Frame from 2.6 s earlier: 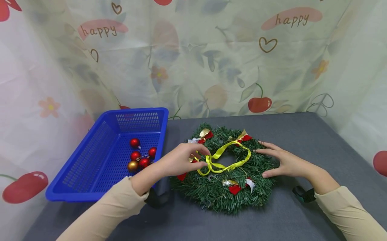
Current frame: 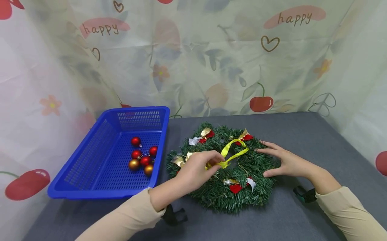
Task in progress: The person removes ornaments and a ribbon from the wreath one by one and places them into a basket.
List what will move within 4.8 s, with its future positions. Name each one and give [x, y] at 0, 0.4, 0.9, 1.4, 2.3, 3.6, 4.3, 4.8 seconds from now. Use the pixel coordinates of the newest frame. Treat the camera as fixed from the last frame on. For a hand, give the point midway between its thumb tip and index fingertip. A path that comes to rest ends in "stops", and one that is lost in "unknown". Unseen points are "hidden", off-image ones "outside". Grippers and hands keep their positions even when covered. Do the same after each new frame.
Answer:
yellow ribbon: [226, 156] [224, 155] [218, 149] [209, 153] [201, 148] [169, 127] [142, 119] [139, 127]
left hand: [222, 163] [217, 156] [210, 148] [208, 145] [198, 135] [163, 112] [136, 104] [135, 110]

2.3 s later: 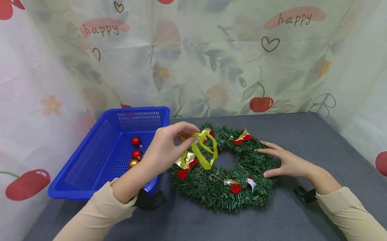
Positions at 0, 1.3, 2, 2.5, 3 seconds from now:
yellow ribbon: [202, 148] [170, 127] [143, 120] [139, 127] hidden
left hand: [198, 135] [163, 113] [136, 104] [135, 111] unknown

